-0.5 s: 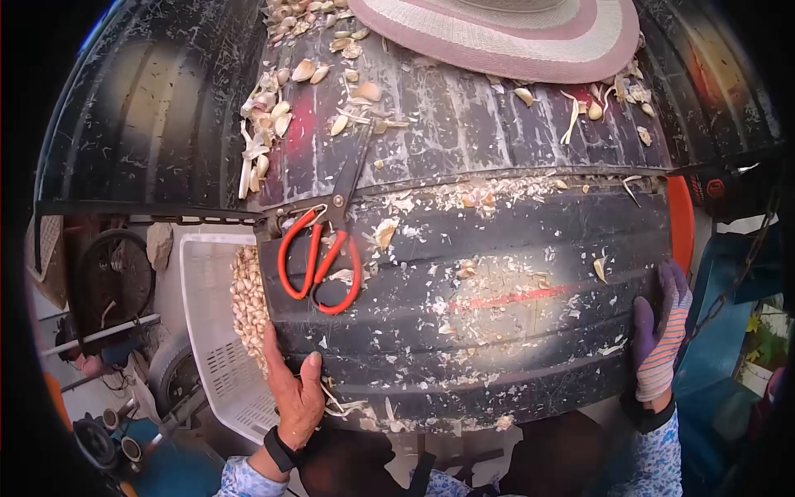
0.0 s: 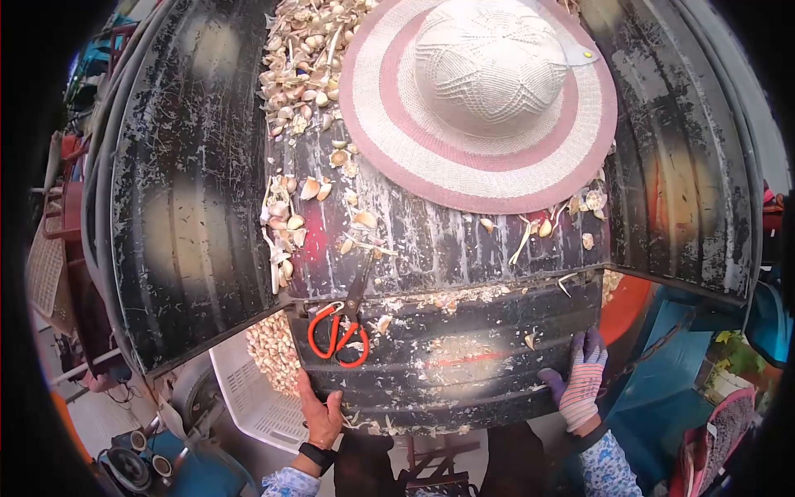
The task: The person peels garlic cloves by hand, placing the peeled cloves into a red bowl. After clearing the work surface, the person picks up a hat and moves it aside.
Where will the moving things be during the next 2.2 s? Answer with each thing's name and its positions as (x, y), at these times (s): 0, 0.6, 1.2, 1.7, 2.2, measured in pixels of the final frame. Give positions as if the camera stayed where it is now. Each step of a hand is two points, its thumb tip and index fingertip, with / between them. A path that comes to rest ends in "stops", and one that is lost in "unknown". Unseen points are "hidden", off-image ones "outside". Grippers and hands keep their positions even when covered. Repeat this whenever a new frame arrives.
pink and white sun hat: (478, 89) (478, 89) (504, 162) (460, 356) (690, 6)
left hand: (336, 394)/(301, 372) (425, 191)/(403, 192) (559, 464)/(557, 424) outside unknown
right hand: (546, 373)/(582, 333) (546, 376)/(585, 335) (609, 348)/(597, 328) (673, 409)/(667, 347) unknown

